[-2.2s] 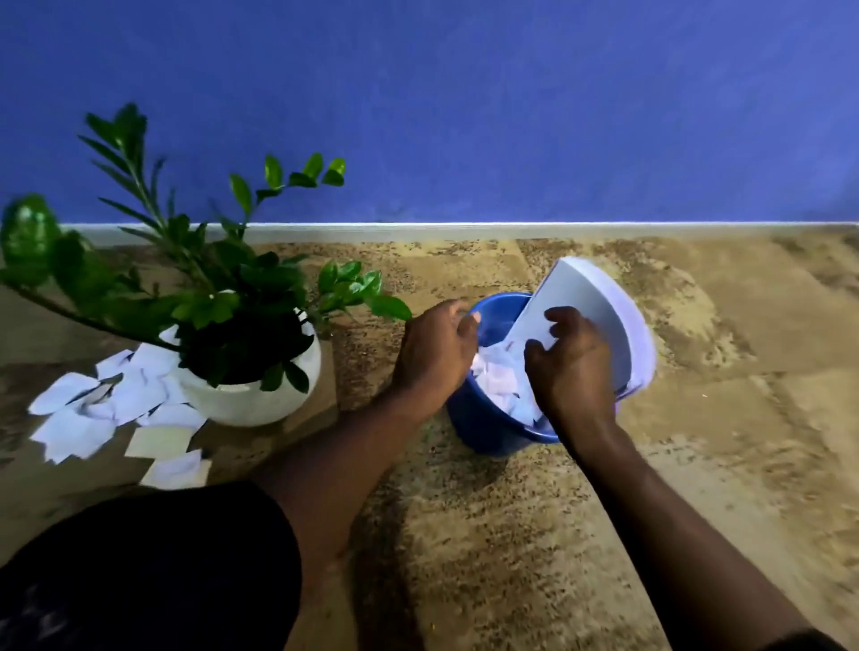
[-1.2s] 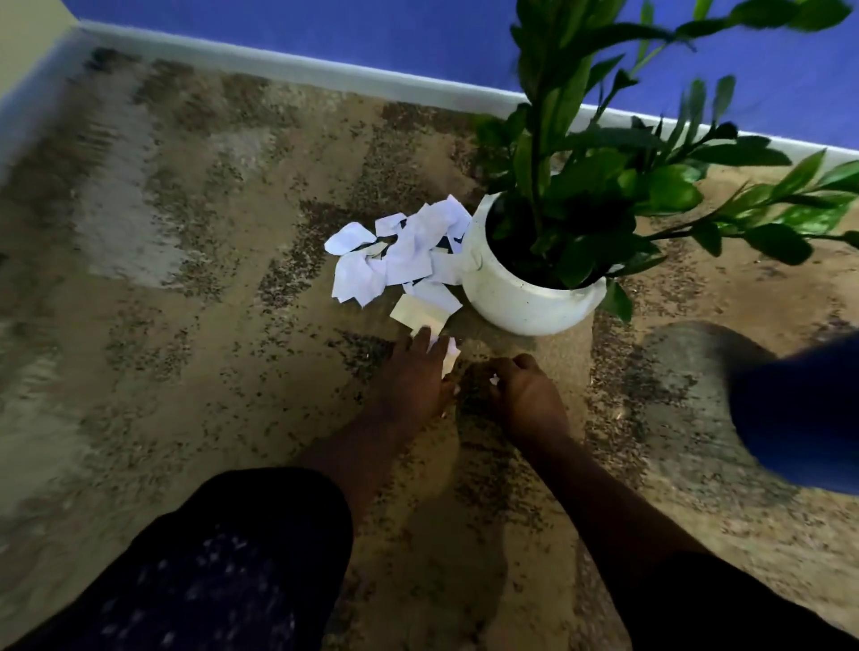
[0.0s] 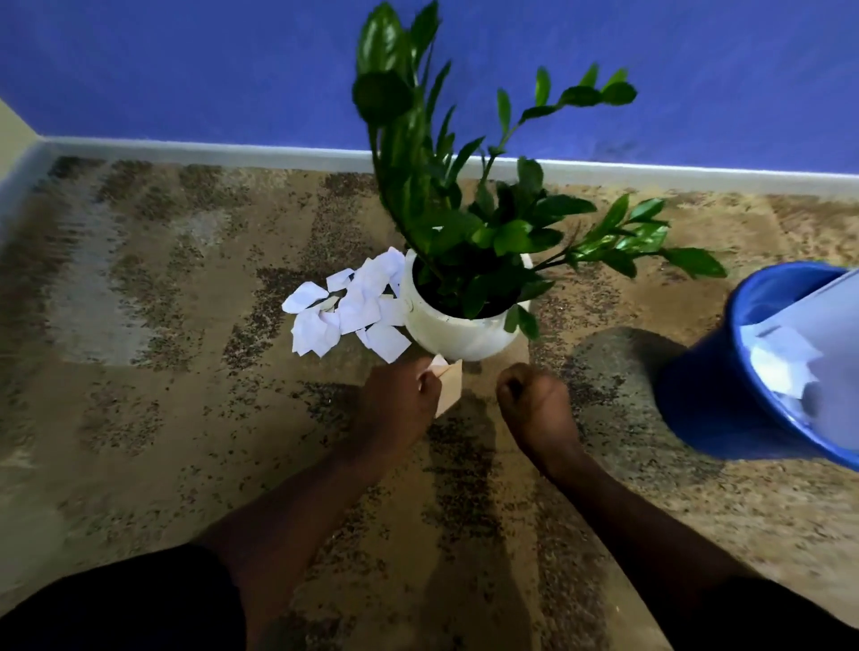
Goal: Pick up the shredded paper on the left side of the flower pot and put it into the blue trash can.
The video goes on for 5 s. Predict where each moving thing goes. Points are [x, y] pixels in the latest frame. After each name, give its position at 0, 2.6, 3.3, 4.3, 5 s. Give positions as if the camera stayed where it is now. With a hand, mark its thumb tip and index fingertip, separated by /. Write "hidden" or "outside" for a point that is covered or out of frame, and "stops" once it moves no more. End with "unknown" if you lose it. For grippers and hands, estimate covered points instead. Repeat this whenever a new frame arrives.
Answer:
cream paper square: [448, 385] [393, 385] [403, 386] [407, 365] [439, 401]
white rectangular paper scrap: [387, 342] [387, 342] [385, 337] [370, 347] [366, 383]
left hand: [433, 370]/[435, 363] [383, 402]/[376, 377] [398, 331]/[378, 329] [364, 344]/[348, 343] [380, 380]/[370, 386]
right hand: [505, 383]/[497, 394] [423, 392]/[424, 378] [403, 402]/[410, 372] [400, 395]/[416, 369] [447, 421]/[446, 402]

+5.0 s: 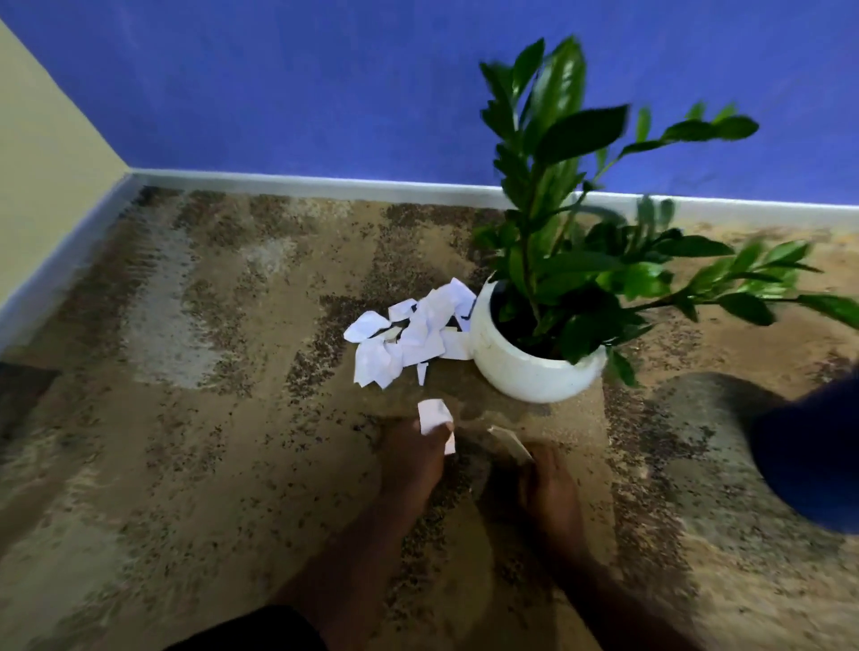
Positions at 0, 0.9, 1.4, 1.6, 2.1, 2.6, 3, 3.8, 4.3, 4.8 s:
cream paper square: [510, 444] outside outside outside stops
white rectangular paper scrap: [436, 421] outside outside stops
left hand: [449, 419]/[436, 424] outside outside [733, 444]/[707, 404] [407, 405]/[392, 387] [410, 382]/[379, 339] [392, 375]/[378, 344] [362, 364]/[361, 350] [356, 368]/[355, 354] [359, 368]/[358, 357]
right hand: [519, 467]/[517, 446] outside outside [787, 413]/[774, 391] [436, 453]/[441, 428] [408, 385]/[409, 340] [395, 372]/[396, 331] [395, 357]/[401, 336] [400, 352]/[402, 337] [403, 342]/[403, 332]

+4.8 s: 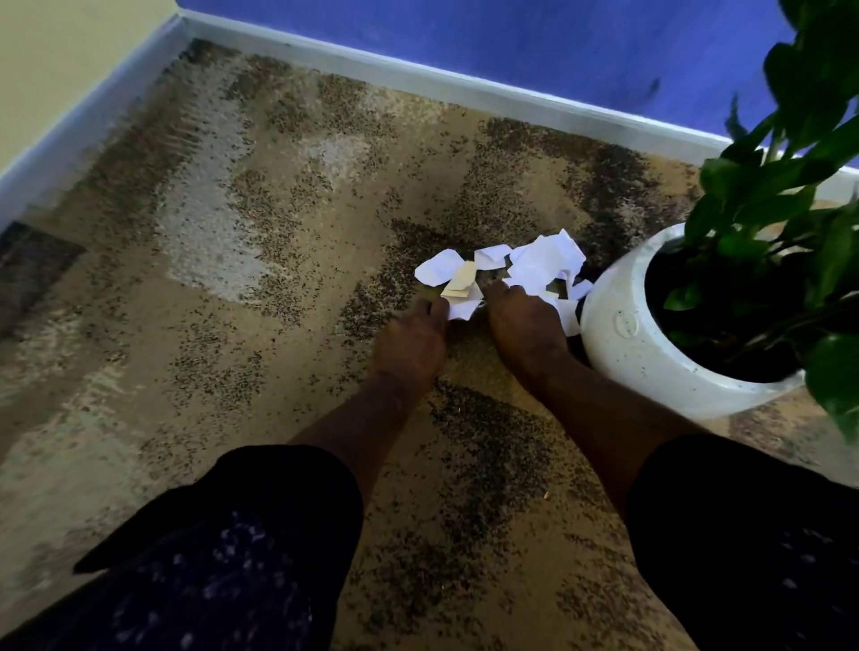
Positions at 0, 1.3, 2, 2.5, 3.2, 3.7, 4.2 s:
bunch of white paper scraps: [462, 307] outside outside outside outside outside hidden
left hand: [437, 321]/[436, 306] outside unknown
right hand: [497, 300]/[495, 287] outside unknown

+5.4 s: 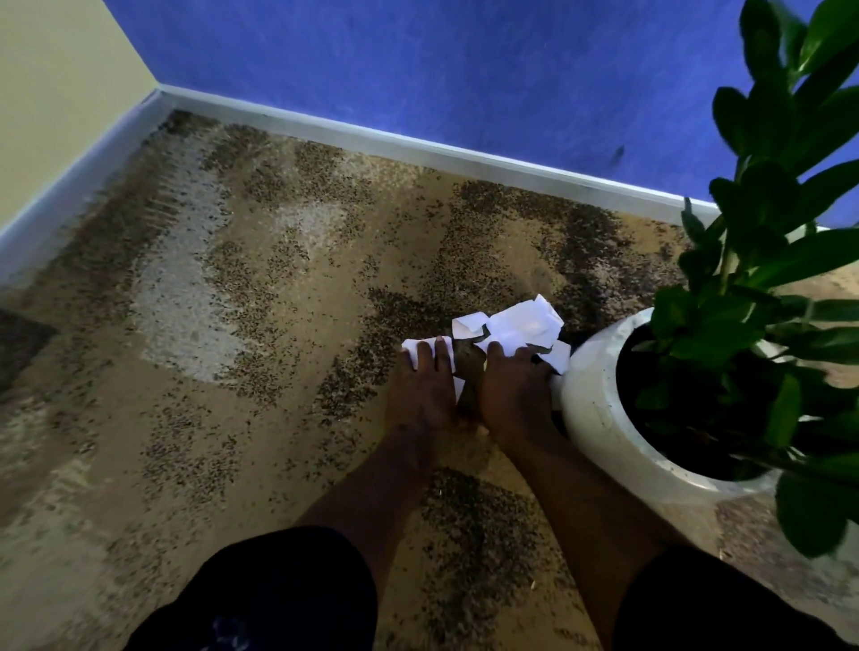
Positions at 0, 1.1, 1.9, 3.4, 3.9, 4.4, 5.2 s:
rounded white paper scrap: [428, 353] [529, 515] outside hidden hidden hidden hidden
bunch of cream and white paper scraps: hidden [603, 520] outside outside outside hidden hidden
left hand: [463, 390]/[434, 342] [547, 509]/[549, 500] outside unknown
right hand: [494, 368]/[498, 352] [631, 529]/[613, 500] outside outside outside [496, 443]/[505, 401] [498, 319]/[520, 307]

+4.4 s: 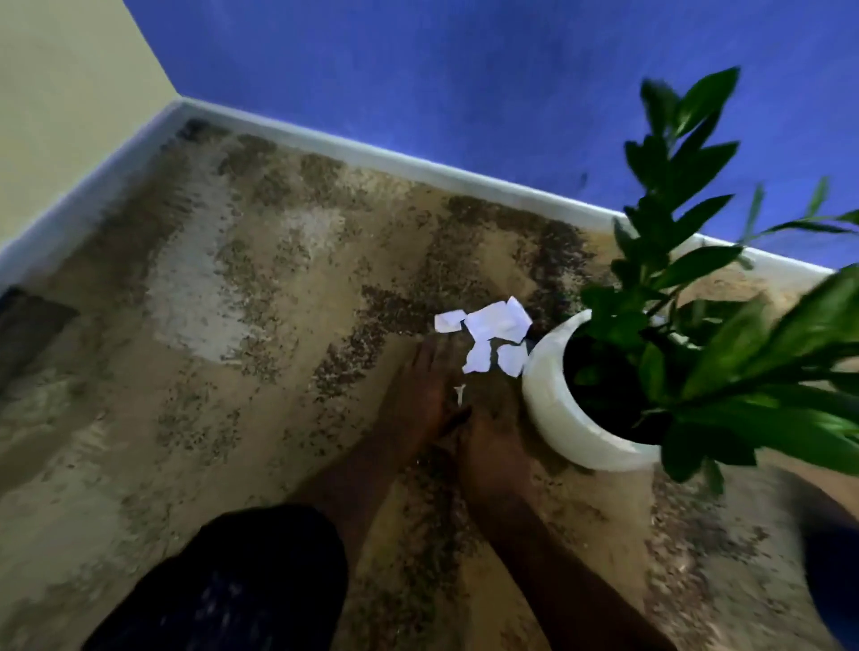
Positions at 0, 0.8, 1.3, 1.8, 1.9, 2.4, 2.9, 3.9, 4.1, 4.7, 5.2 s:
bunch of torn white paper pieces: [498, 322] [498, 316] [485, 345] [466, 387] [468, 428] [516, 477] [523, 483] outside outside outside outside
small white paper scrap: [450, 321] [450, 325] [453, 332] [452, 357] [459, 369] [464, 370] [469, 390] outside outside outside outside
left hand: [468, 390]/[454, 342] [459, 350]/[453, 322] [456, 342]/[456, 329] [447, 373]/[442, 362] [460, 400]/[455, 384] [478, 409]/[466, 356] [470, 391]/[465, 384] outside outside outside outside
right hand: [465, 417]/[474, 382] [475, 316]/[494, 306] unknown

